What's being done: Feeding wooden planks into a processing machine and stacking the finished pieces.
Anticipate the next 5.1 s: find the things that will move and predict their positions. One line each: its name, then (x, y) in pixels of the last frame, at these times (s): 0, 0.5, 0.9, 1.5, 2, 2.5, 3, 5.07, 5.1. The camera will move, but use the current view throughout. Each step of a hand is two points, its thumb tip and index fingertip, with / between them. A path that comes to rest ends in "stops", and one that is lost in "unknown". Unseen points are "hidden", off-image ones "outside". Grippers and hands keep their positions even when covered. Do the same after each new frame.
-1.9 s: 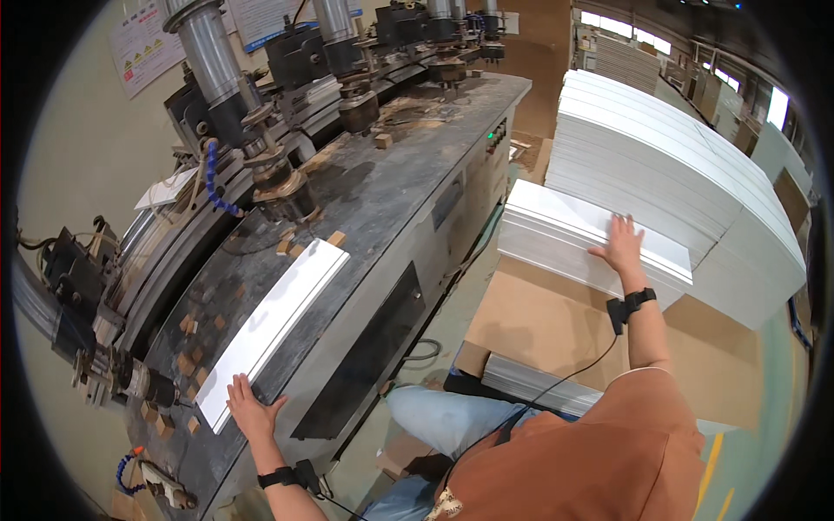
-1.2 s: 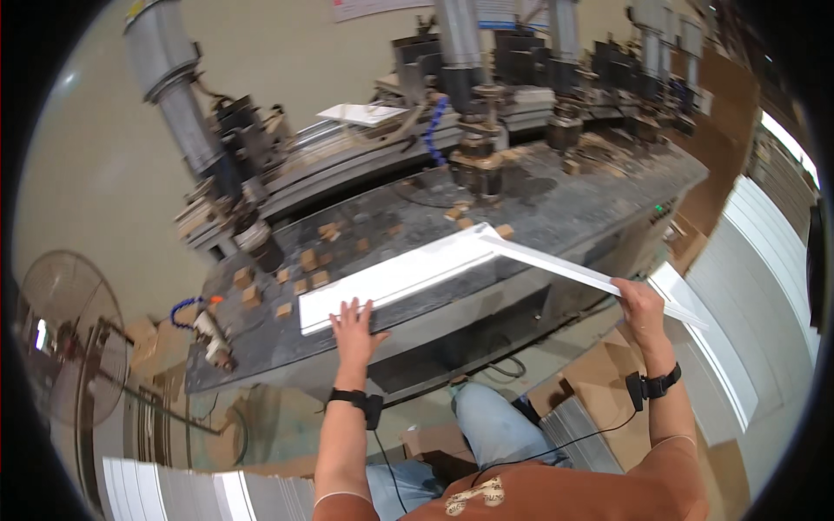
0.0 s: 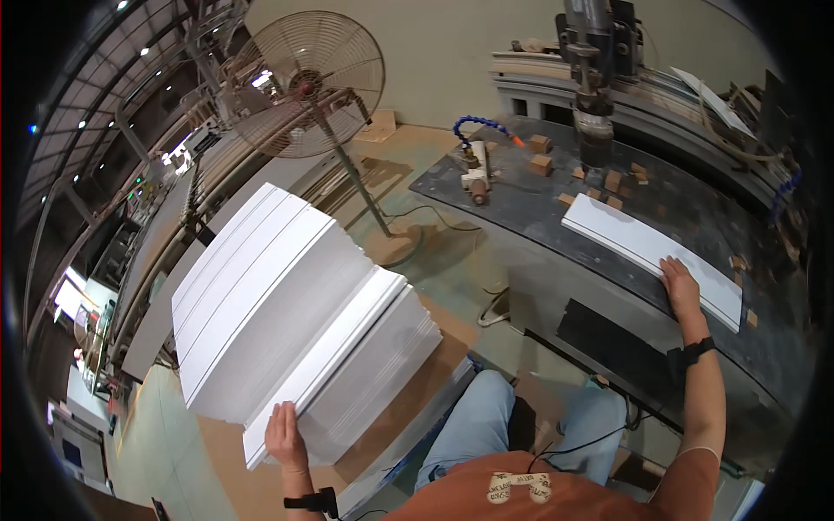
white grooved plank: (323, 358) (318, 368) (399, 300) (399, 300) (399, 300) (399, 300) (399, 300) hidden hidden
white grooved plank: (658, 254) (656, 253) (661, 252) (665, 258) (673, 265) (673, 265) (603, 296) (365, 274) (365, 274)
white grooved plank: hidden hidden hidden hidden hidden hidden (712, 310) (665, 262) (665, 262)
left hand: (292, 417)/(289, 406) (319, 409)/(300, 396) (559, 319)/(564, 291) (623, 301)/(635, 257) (616, 295)/(634, 252) (628, 301)/(644, 257) (571, 305)/(583, 295) (628, 309)/(635, 263) (627, 308)/(636, 263)
right hand: (662, 280)/(662, 262) (665, 279)/(665, 260) (660, 276)/(665, 255) (674, 308)/(686, 286) unknown

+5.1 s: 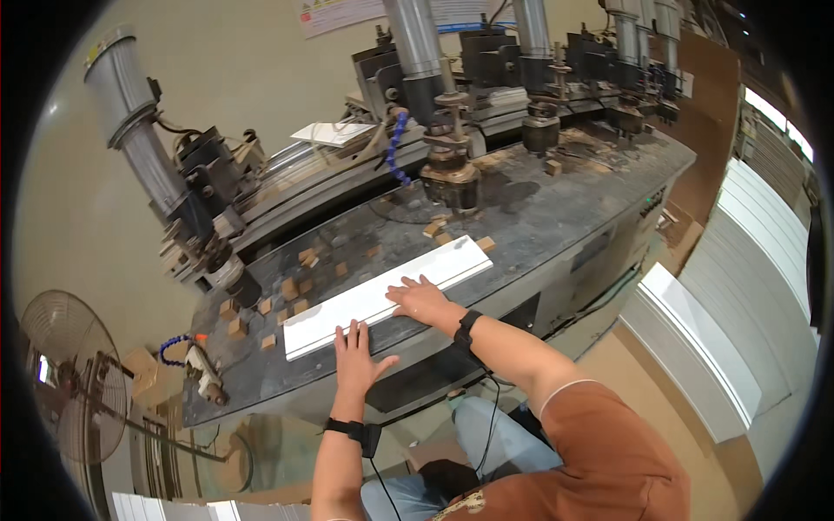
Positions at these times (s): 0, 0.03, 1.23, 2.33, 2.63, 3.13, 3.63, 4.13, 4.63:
white grooved plank: (387, 293) (387, 293) (387, 293) outside outside outside outside stops
white grooved plank: (708, 332) (708, 332) (688, 332) (377, 300) (367, 299) (367, 301) (371, 300) (389, 294) (387, 291)
left hand: (393, 356)/(362, 324) (392, 356)/(364, 323) (378, 357)/(359, 316) outside outside outside outside (382, 353)/(361, 317) (381, 354)/(359, 311)
right hand: (396, 314)/(390, 295) (398, 313)/(391, 293) (695, 364)/(695, 349) (409, 312)/(401, 291) (404, 307)/(394, 287) (405, 304)/(395, 286) (382, 320)/(378, 296) (391, 316)/(391, 290) (642, 338)/(671, 304)

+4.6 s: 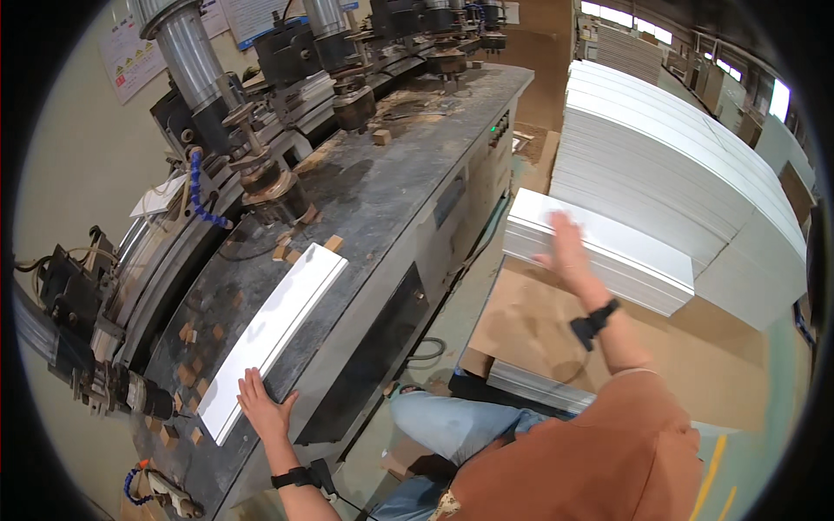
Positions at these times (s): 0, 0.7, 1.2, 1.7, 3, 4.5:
white grooved plank: (268, 335) (268, 335) (266, 471) hidden hidden hidden
white grooved plank: (605, 237) (520, 240) (283, 343) (256, 356) (258, 355) (266, 342)
white grooved plank: hidden (571, 323) (571, 323) (571, 323) (571, 323) (579, 257)
left hand: (294, 398)/(252, 369) (302, 391)/(260, 364) (280, 506)/(267, 490) unknown
right hand: (535, 262)/(550, 219) (574, 254)/(561, 242) (324, 314)/(305, 315) (290, 351)/(272, 336) (279, 360)/(265, 344) (610, 270)/(607, 251)

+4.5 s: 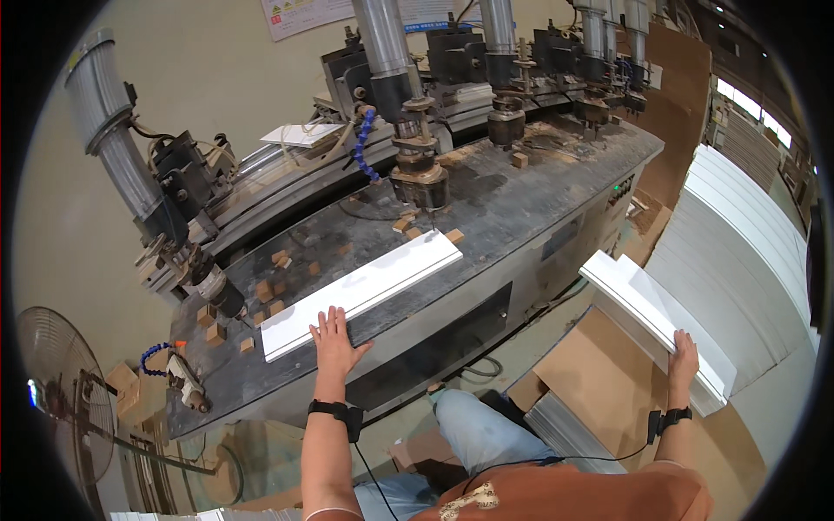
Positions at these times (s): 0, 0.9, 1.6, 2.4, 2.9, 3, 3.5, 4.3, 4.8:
white grooved plank: (361, 290) (248, 475) outside outside outside outside outside outside hidden
white grooved plank: (655, 326) (352, 321) (332, 304) (338, 299) (356, 292) (356, 292) (356, 292) (341, 339) outside
white grooved plank: (691, 319) (691, 319) (691, 319) (691, 319) (691, 319) (691, 319) (691, 319) (478, 282) (339, 318)
left hand: (369, 345)/(337, 309) (246, 511)/(241, 491) outside (282, 498)/(260, 484) (357, 354)/(326, 320) (356, 355)/(325, 320) (350, 354)/(322, 317) (337, 371)/(331, 362) outside
right hand: (675, 353)/(679, 334) (393, 313)/(382, 308) (373, 300)/(361, 287) (345, 319)/(340, 299) (371, 311)/(363, 289) (391, 307)/(384, 282) (665, 353)/(693, 325) (558, 285)/(550, 273) (383, 316)/(367, 306)

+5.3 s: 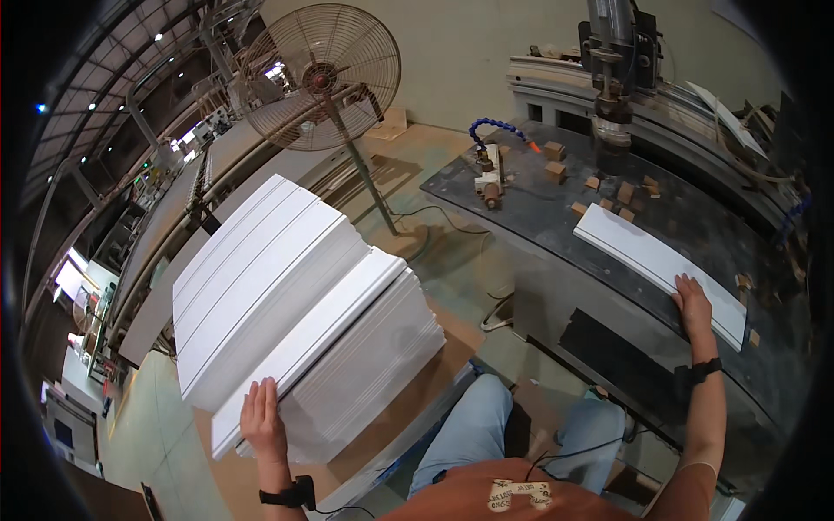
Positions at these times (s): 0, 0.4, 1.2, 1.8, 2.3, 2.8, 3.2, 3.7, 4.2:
white grooved plank: (308, 348) (306, 349) (433, 354) (433, 354) (433, 354) (433, 354) (433, 354) hidden hidden
white grooved plank: (667, 268) (665, 270) (682, 282) (677, 277) (677, 277) (662, 285) (516, 281) (313, 339) (303, 333)
white grooved plank: hidden hidden hidden hidden hidden (765, 387) (703, 308) (665, 266) (657, 263)
left hand: (274, 399)/(272, 383) (291, 400)/(281, 384) (627, 315)/(643, 273) (623, 306)/(643, 265) (620, 304)/(641, 265) (629, 306)/(637, 285) (460, 293)/(473, 281) (256, 394)/(256, 378) (277, 391)/(271, 367)

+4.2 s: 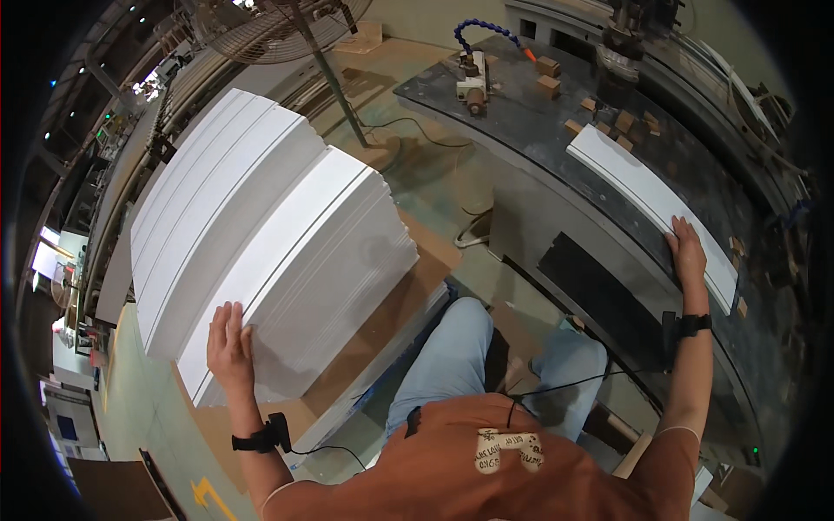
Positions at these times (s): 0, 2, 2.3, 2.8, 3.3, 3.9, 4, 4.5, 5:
white grooved plank: (267, 260) hidden (343, 164) (343, 164) hidden hidden hidden hidden hidden
white grooved plank: (662, 208) (672, 226) (672, 226) (630, 239) (369, 215) (265, 264) (264, 265) (286, 220) (286, 220)
white grooved plank: hidden outside (685, 487) (746, 308) (680, 235) (664, 208) (664, 206) (662, 207) (681, 228)
right hand: (671, 236)/(677, 218) outside (650, 520)/(667, 516) (735, 341)/(744, 327) (662, 262)/(671, 241) (663, 237)/(670, 217) (663, 236)/(670, 217) (652, 227)/(661, 211) (659, 236)/(672, 223)

